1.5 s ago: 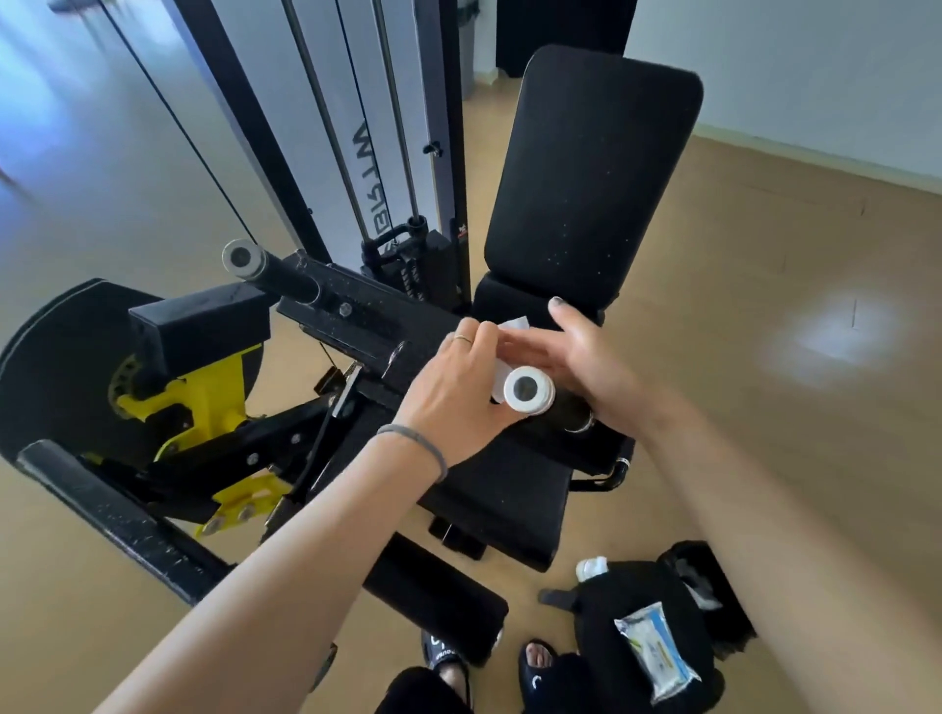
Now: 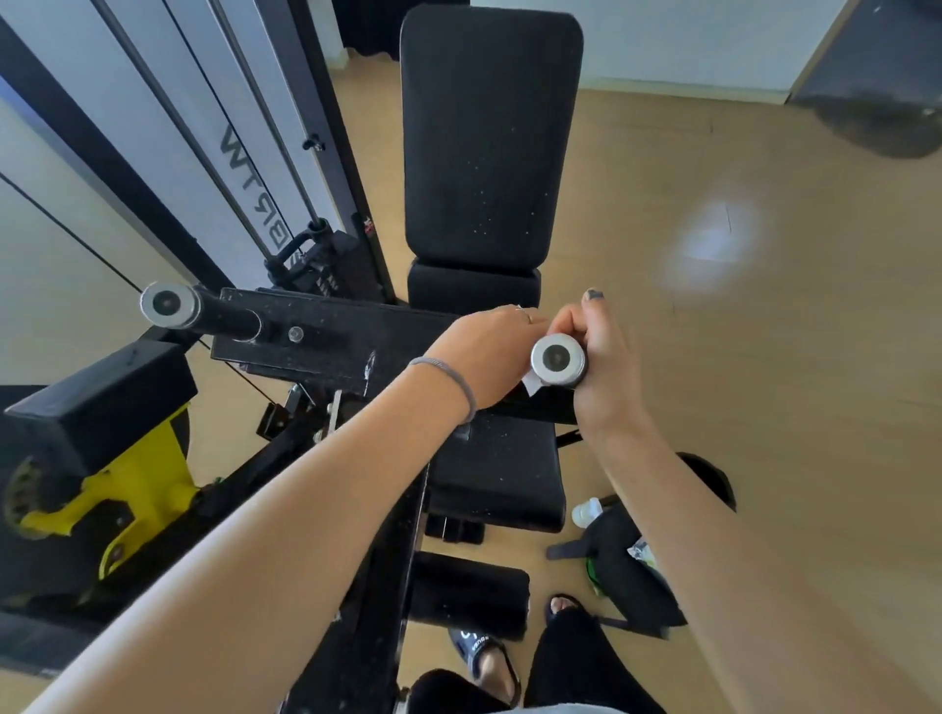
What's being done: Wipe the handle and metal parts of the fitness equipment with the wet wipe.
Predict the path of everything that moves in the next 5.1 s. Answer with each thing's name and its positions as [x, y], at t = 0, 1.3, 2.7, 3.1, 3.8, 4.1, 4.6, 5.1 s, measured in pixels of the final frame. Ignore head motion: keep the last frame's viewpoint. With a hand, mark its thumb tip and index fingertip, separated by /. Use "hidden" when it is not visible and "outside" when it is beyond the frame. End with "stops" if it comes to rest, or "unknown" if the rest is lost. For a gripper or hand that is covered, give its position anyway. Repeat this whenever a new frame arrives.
white wet wipe: [531, 381] [455, 369] [411, 487] [404, 478] [414, 456] [406, 578] [401, 667] outside
left hand: [522, 338]/[542, 332] [434, 367]/[428, 368] [373, 475]/[378, 471] [353, 458]/[367, 455] [369, 463]/[373, 458] [385, 556]/[377, 548] [367, 668]/[372, 668] outside
right hand: [586, 297]/[561, 362] [584, 300]/[565, 354] [471, 415]/[453, 397] [475, 410]/[450, 399] [469, 402]/[445, 413] [463, 416]/[444, 409] [469, 422]/[449, 396] [468, 425]/[448, 401]

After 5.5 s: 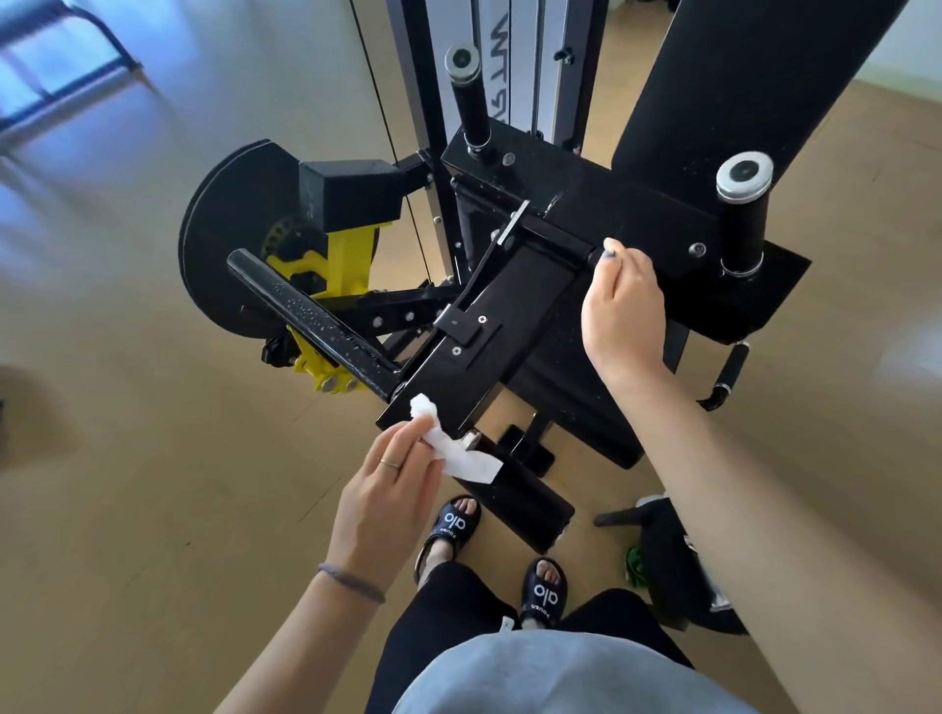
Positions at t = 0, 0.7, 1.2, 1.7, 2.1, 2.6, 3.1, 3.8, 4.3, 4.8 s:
white wet wipe: [453, 448] [472, 386] [487, 334] [511, 335] [508, 310] [539, 297] [527, 317] [543, 243] [534, 220] [554, 175]
left hand: [432, 459]/[431, 446] [450, 398]/[454, 379] [465, 314]/[468, 325] [495, 303]/[491, 312] [489, 283]/[493, 281] [515, 285]/[515, 271] [498, 310]/[523, 291] [531, 223]/[531, 223] [537, 190]/[525, 199] [557, 157]/[555, 164]
right hand: [619, 257]/[608, 243] [615, 259]/[607, 244] [618, 260]/[611, 243] [614, 261]/[611, 245] [611, 260]/[613, 244] [613, 258]/[615, 241] [611, 258]/[615, 245] [620, 243]/[598, 263] [619, 241]/[594, 263] [611, 186]/[628, 185]

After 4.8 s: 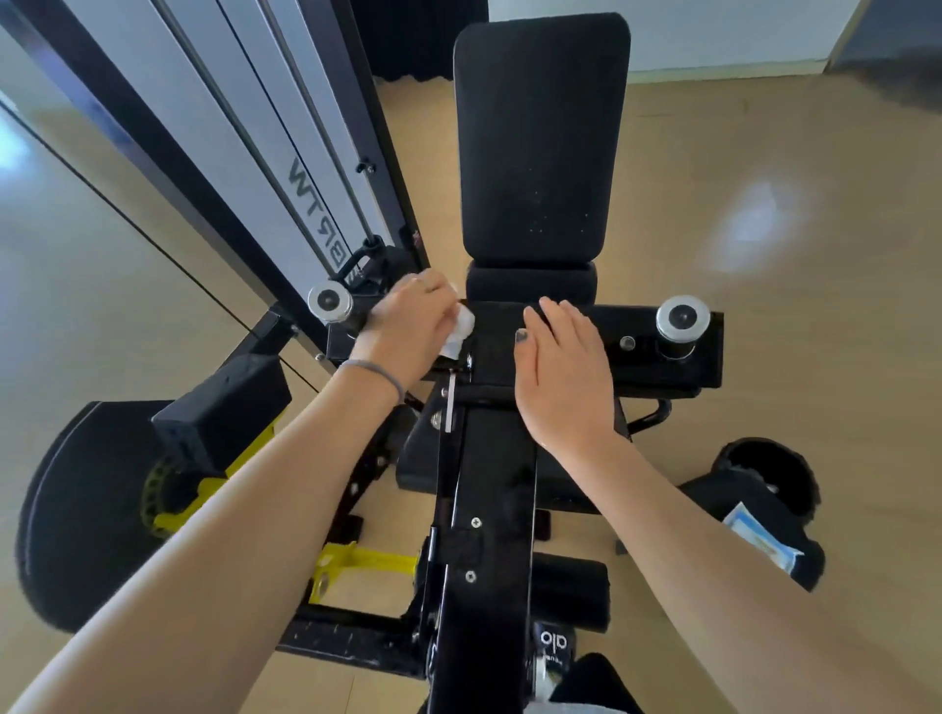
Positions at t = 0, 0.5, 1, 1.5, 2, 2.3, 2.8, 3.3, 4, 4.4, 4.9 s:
white wet wipe: [458, 328] [424, 343] [348, 346] [378, 283] [357, 305] [365, 295] [407, 325] [396, 333] [327, 358] [333, 359] [367, 339]
left hand: [452, 312]/[453, 318] [423, 342]/[427, 348] [334, 333]/[340, 333] [344, 320]/[373, 291] [343, 314]/[371, 275] [330, 316]/[349, 280] [352, 348]/[334, 326] [358, 345]/[343, 343] [285, 332]/[293, 329] [276, 311]/[276, 301] [366, 331]/[343, 288]
right hand: [529, 330]/[532, 309] [535, 329]/[536, 315] [532, 327]/[537, 314] [503, 320]/[517, 315] [404, 345]/[373, 303] [403, 340]/[409, 324] [392, 375]/[424, 337] [392, 398]/[385, 349] [357, 382]/[344, 359] [369, 327]/[368, 317] [418, 287]/[387, 283]

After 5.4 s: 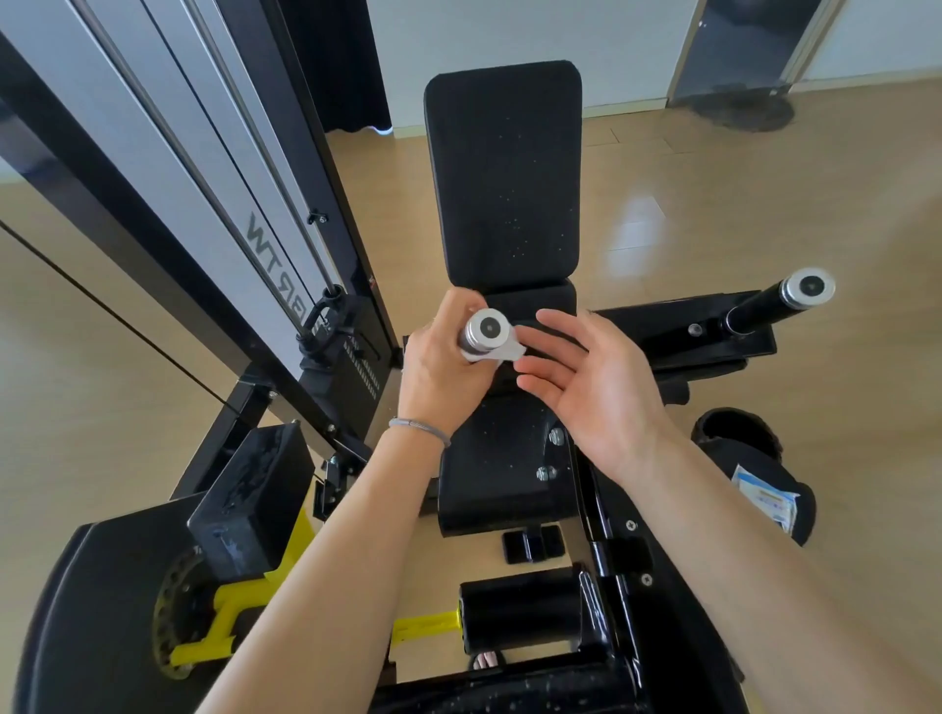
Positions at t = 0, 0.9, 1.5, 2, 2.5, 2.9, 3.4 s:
white wet wipe: [503, 350] [508, 347] [481, 363] [477, 368] [473, 373] [470, 377] [449, 434]
left hand: [499, 339]/[482, 320] [522, 322]/[508, 336] [493, 343]/[475, 343] [490, 363]/[463, 313] [485, 337]/[477, 319] [467, 379]/[450, 344] [438, 428]/[430, 431]
right hand: [578, 314]/[538, 315] [561, 308]/[522, 307] [528, 290]/[485, 281] [447, 269]/[441, 311] [451, 267]/[442, 300] [616, 329]/[596, 327] [583, 372]/[578, 360]

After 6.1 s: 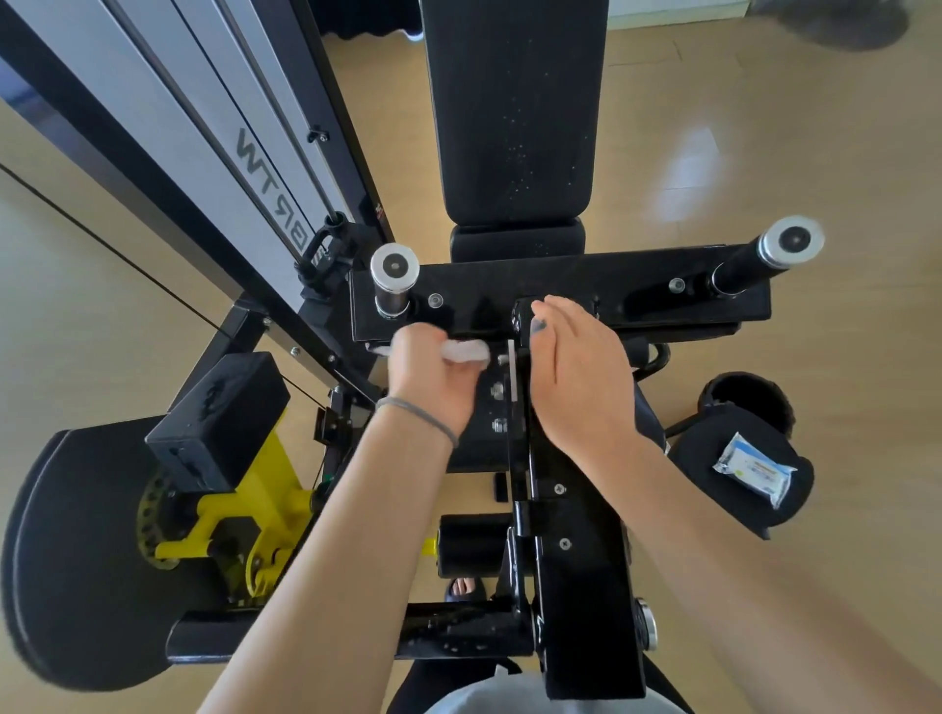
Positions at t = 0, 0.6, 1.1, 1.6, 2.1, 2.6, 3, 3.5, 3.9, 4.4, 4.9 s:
white wet wipe: [456, 352] [556, 324] [555, 366] [559, 397] [533, 600] [556, 604] [557, 581] [435, 612] [499, 660] [484, 619] [472, 620]
left hand: [466, 325]/[460, 330] [595, 403]/[586, 336] [593, 443]/[578, 383] [636, 477]/[613, 420] [530, 680]/[529, 594] [598, 712]/[610, 631] [616, 669]/[616, 581] [427, 665]/[410, 593] [481, 660]/[477, 654] [464, 631]/[441, 604] [422, 629]/[437, 605]
right hand: [548, 317]/[541, 307] [651, 310]/[605, 339] [651, 312]/[601, 333] [637, 341]/[617, 316] [640, 529]/[626, 477] [629, 580]/[631, 524] [632, 571]/[618, 519] [608, 579]/[635, 521] [600, 579]/[638, 525] [604, 571]/[643, 530] [608, 577]/[644, 535]

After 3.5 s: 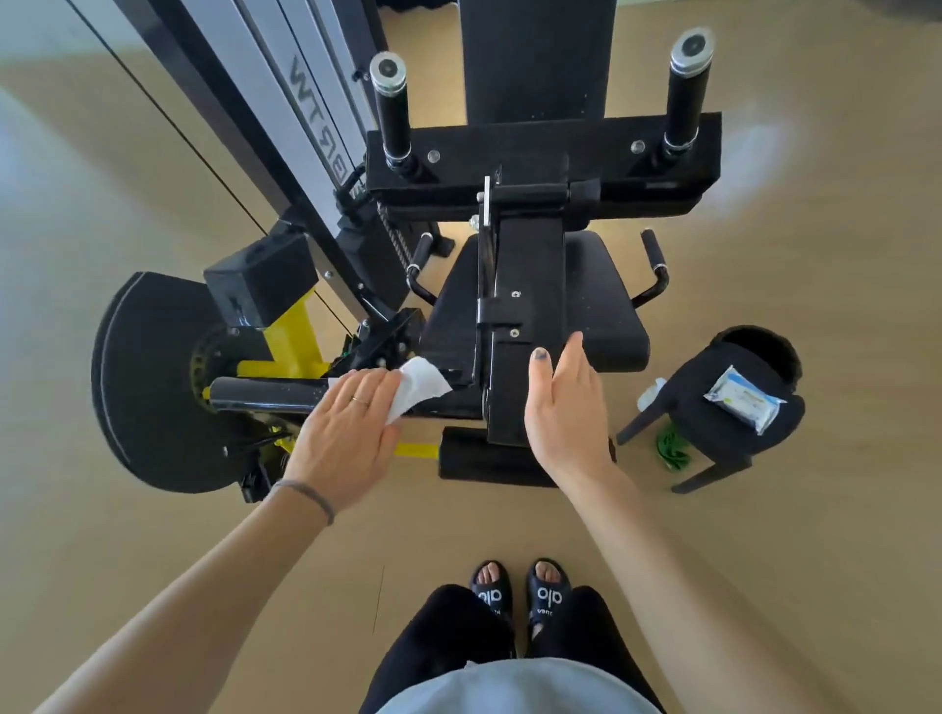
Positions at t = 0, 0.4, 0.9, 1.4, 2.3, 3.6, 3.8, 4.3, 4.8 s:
white wet wipe: [408, 386] [450, 406] [448, 402] [438, 406] [314, 404] [298, 424] [286, 419] [344, 441] [257, 423]
left hand: [396, 413]/[391, 375] [433, 394]/[435, 409] [432, 413]/[415, 388] [400, 416]/[412, 392] [299, 403]/[306, 372] [267, 411]/[291, 392] [268, 403]/[288, 380] [306, 427]/[323, 407] [230, 399]/[254, 402]
right hand: [541, 352]/[577, 331] [534, 350]/[577, 331] [539, 347]/[581, 336] [540, 348]/[582, 341] [369, 356]/[384, 401] [364, 361]/[388, 400] stops

